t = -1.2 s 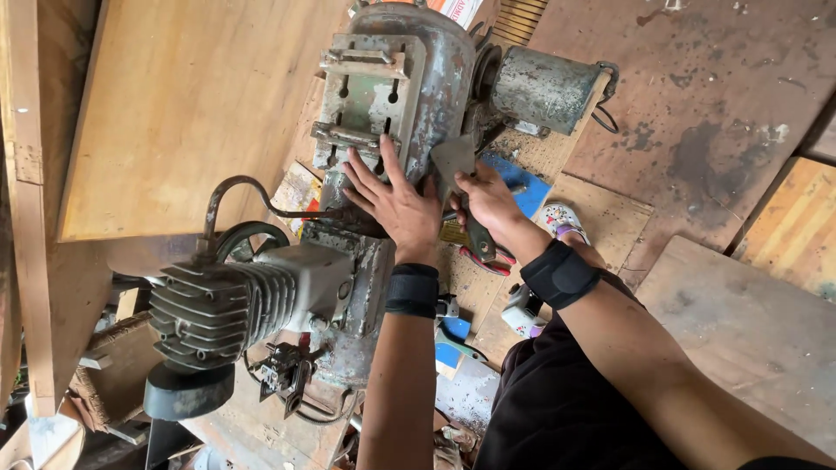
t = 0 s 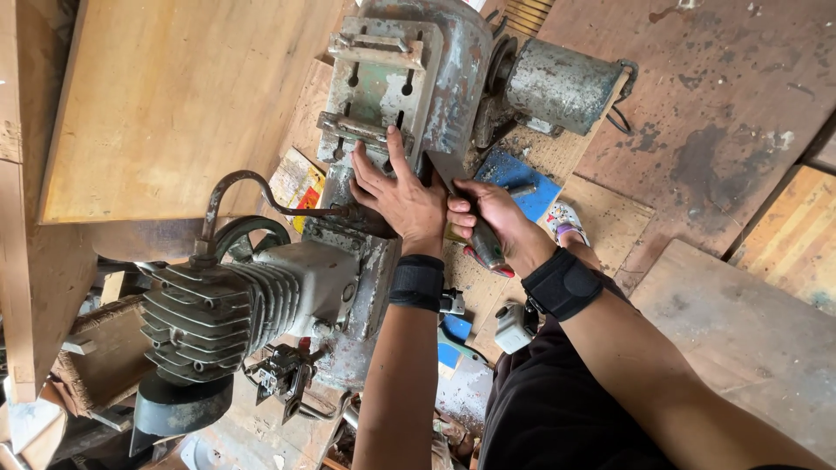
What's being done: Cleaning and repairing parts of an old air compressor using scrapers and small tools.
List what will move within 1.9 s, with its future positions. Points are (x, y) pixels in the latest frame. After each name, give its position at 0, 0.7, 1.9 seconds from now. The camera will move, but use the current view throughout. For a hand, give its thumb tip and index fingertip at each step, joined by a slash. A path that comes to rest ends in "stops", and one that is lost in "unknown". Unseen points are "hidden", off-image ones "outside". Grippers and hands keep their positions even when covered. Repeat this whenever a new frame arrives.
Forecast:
left hand: (429, 160)/(388, 124) (432, 169)/(390, 131) (437, 177)/(396, 140)

